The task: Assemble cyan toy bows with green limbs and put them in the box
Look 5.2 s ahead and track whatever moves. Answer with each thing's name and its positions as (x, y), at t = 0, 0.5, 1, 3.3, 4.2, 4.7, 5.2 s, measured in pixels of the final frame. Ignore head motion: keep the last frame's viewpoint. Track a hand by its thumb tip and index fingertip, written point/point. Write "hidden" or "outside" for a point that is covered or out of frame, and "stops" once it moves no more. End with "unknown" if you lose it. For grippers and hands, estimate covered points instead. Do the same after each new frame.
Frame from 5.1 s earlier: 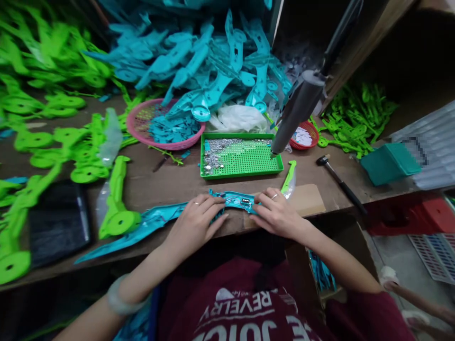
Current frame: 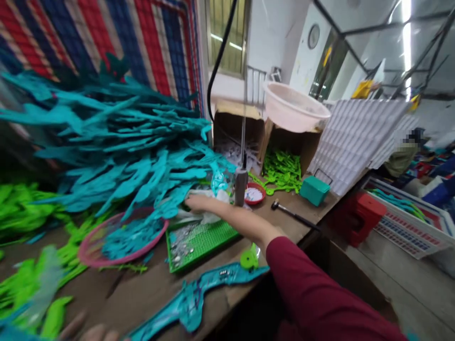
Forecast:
cyan bow cover half: hidden outside (31, 289) (157, 322) (186, 306) (191, 319) (174, 249)
small green peg: hidden hidden hidden hidden (132, 283) (141, 288) (8, 232)

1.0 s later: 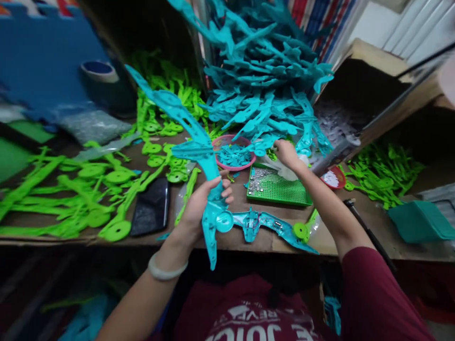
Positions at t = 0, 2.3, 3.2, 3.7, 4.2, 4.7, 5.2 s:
cyan bow cover half: (203, 150) (242, 217) (263, 224) (266, 236) (269, 179) (344, 208) (351, 230)
small green peg: hidden hidden hidden hidden (288, 269) (368, 300) (368, 304)
small green peg: hidden hidden (259, 187) (262, 195) (211, 104) (302, 143) (308, 173)
left hand: (222, 179)/(225, 175) (259, 225)/(267, 212) (275, 208)/(277, 202) (284, 218)/(280, 212) (262, 143)/(271, 135) (263, 233)/(254, 217) (258, 229)/(259, 228)
right hand: (268, 155)/(268, 152) (279, 131)/(277, 132) (258, 194)/(260, 193) (260, 199)/(265, 196) (304, 229)/(291, 211) (342, 241)/(342, 242) (349, 261)/(350, 264)

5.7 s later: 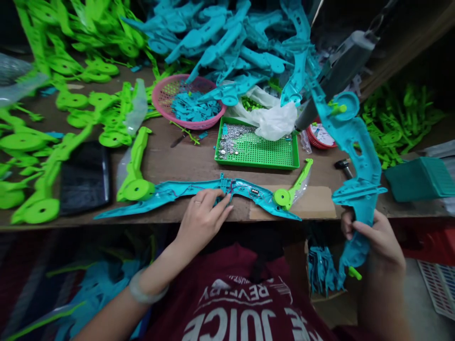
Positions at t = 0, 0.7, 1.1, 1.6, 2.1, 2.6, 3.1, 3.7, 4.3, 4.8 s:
cyan bow half with wiring: (226, 188) (224, 191) (228, 192) (221, 201) (221, 201) (221, 201) (223, 190) (218, 192) (206, 192) hidden
cyan bow cover half: (365, 189) (377, 212) (323, 146) (218, 61) (164, 129) (238, 147) (259, 156) (250, 170) (218, 189) (223, 189)
small green peg: (354, 274) (349, 291) (331, 280) (202, 220) hidden hidden hidden hidden hidden hidden
small green peg: (338, 109) (390, 91) hidden hidden hidden hidden hidden hidden hidden hidden
left hand: (231, 206)/(233, 197) (225, 212)/(231, 204) (228, 209)/(234, 204) (214, 178)/(228, 163) outside/(38, 95) (145, 161)/(141, 122) (225, 203)/(227, 198) (231, 219)/(239, 203) (237, 222)/(243, 207) (241, 219)/(239, 210)
right hand: (350, 220)/(350, 224) (366, 241)/(356, 239) (319, 192)/(320, 187) (227, 131)/(233, 117) (173, 176)/(139, 117) (233, 168)/(231, 123) (252, 177)/(250, 141) (244, 193)/(238, 156) (213, 209)/(207, 175) (232, 200)/(212, 176)

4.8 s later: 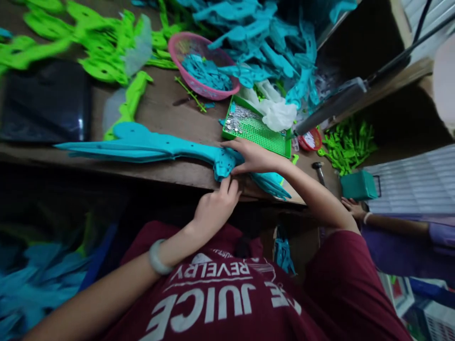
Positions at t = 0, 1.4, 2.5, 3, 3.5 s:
cyan bow cover half: (225, 161) (241, 170) stops
gray electric screwdriver: (331, 106) (317, 73) (296, 88) (298, 85) (301, 81)
left hand: (238, 191)/(234, 185) (239, 185)/(247, 173) (238, 188)/(245, 178) (238, 183)/(242, 184) (243, 182)/(245, 179)
right hand: (231, 173)/(216, 147) (278, 105)/(278, 85) (273, 88)/(269, 87) unknown

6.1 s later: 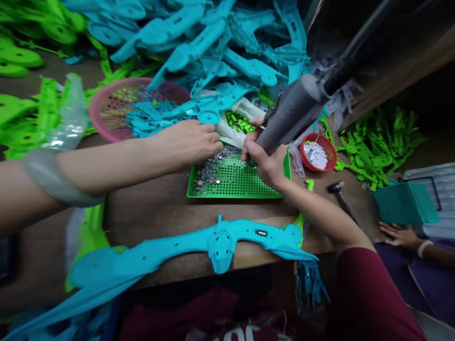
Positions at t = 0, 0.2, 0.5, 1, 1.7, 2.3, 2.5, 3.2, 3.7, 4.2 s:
cyan bow cover half: (221, 242) (221, 242) (221, 242) (221, 242) (221, 242) (225, 241) (224, 241) (222, 243) (221, 244) (214, 249)
gray electric screwdriver: (288, 116) (275, 118) (273, 118) (264, 110) (251, 106) (258, 111) (266, 110) (318, 247) (310, 269) (303, 214)
small cyan battery cover: hidden hidden hidden (264, 235) (269, 233) (262, 234) (260, 232) hidden hidden (250, 237)
right hand: (245, 140)/(245, 141) (238, 139)/(240, 141) (237, 139)/(240, 131) (227, 137)/(240, 130) (242, 133)/(241, 142) (228, 138)/(237, 129) (230, 137)/(237, 128) (263, 250)/(267, 219) (253, 262)/(254, 233) (237, 239)/(232, 206)

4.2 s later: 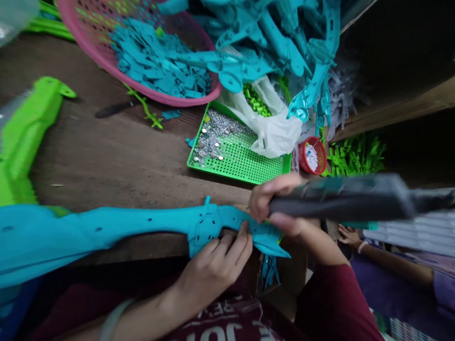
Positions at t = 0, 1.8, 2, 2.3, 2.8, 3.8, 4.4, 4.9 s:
cyan bow cover half: (205, 225) hidden (202, 229) (188, 229) stops
gray electric screwdriver: (338, 201) (314, 287) (344, 198) (312, 104) (341, 109) (361, 141) (314, 106) (377, 249)
small cyan battery cover: (244, 219) hidden (237, 220) (226, 220) stops
green limb with clear blade: (21, 147) (21, 147) (21, 147) (17, 90) (21, 86) (38, 69) hidden hidden
green limb with clear blade: (288, 209) (288, 209) (284, 212) (278, 216) stops
right hand: (261, 215)/(255, 183) (210, 263)/(227, 251) (249, 196)/(238, 187) (266, 108)/(272, 98) (287, 117)/(294, 105) (268, 149)/(256, 134) (274, 107)/(279, 100) (302, 240)/(317, 220)

